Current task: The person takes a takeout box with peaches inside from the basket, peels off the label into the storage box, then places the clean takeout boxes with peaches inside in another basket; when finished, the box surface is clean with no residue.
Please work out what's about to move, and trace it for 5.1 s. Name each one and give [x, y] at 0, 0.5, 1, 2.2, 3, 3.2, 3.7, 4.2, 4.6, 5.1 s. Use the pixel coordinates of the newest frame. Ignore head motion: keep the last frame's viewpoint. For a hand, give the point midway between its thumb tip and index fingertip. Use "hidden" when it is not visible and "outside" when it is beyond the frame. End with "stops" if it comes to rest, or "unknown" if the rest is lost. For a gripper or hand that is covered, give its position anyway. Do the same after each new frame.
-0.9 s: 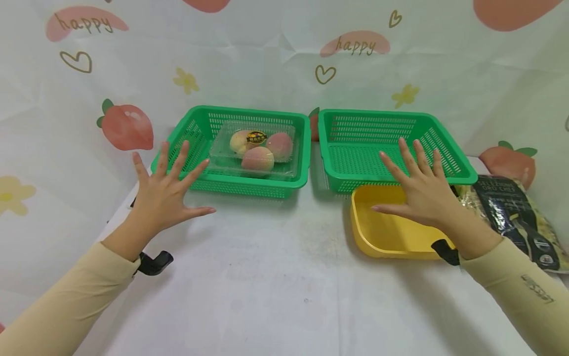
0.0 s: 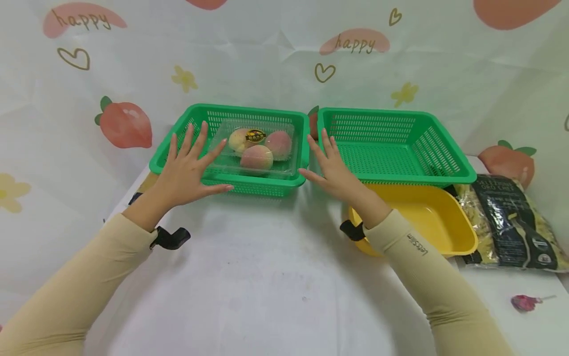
clear plastic takeout box of peaches: [252, 148] [252, 148] [252, 148] [252, 148] [251, 145] [249, 145] [243, 135] [236, 121] [231, 133] [220, 163]
black and gold label sticker: [255, 135] [255, 135] [255, 135] [255, 136] [255, 132] [252, 132] [243, 120] [230, 105] [221, 116] [211, 147]
left hand: [223, 164] [215, 130] [217, 122] [218, 131] [213, 129] [210, 127] [197, 122] [181, 116] [166, 130] [153, 158]
right hand: [302, 152] [291, 151] [296, 154] stops

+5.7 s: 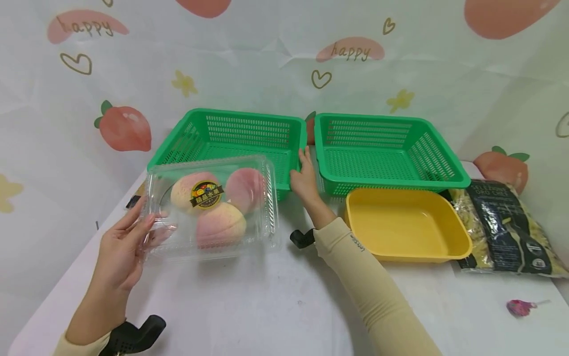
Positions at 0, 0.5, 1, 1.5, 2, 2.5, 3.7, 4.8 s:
clear plastic takeout box of peaches: [212, 207] [215, 233] [245, 244] [269, 243] [288, 243] [288, 244] [288, 243] hidden
black and gold label sticker: [205, 195] [211, 221] [243, 229] [270, 226] [289, 227] [289, 227] [290, 225] [344, 198]
left hand: [144, 206] [150, 235] [187, 234] [215, 231] [234, 233] [240, 216] [243, 213] unknown
right hand: [296, 159] [295, 158] [292, 157] [294, 186] [293, 212] [285, 221] [292, 220] [348, 196]

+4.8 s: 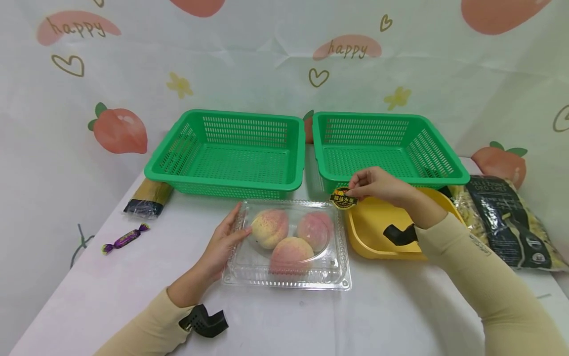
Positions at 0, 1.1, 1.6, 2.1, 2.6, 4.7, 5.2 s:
black and gold label sticker: [343, 198] [379, 214] [370, 226] stops
right hand: [347, 195] [382, 207] [374, 222] [373, 220] [381, 211] [448, 150] [448, 151]

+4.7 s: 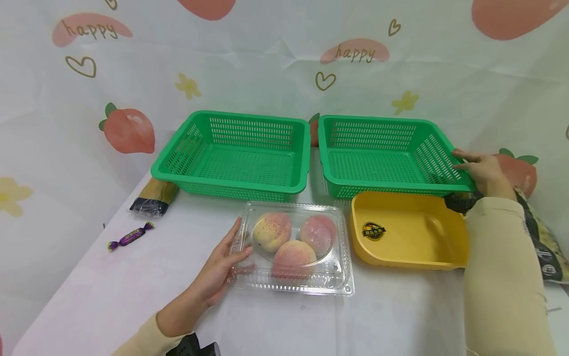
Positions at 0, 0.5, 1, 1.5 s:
clear plastic takeout box of peaches: [292, 248] [289, 252] [291, 252] [321, 201]
left hand: [243, 233] [237, 237] [228, 231] [254, 181]

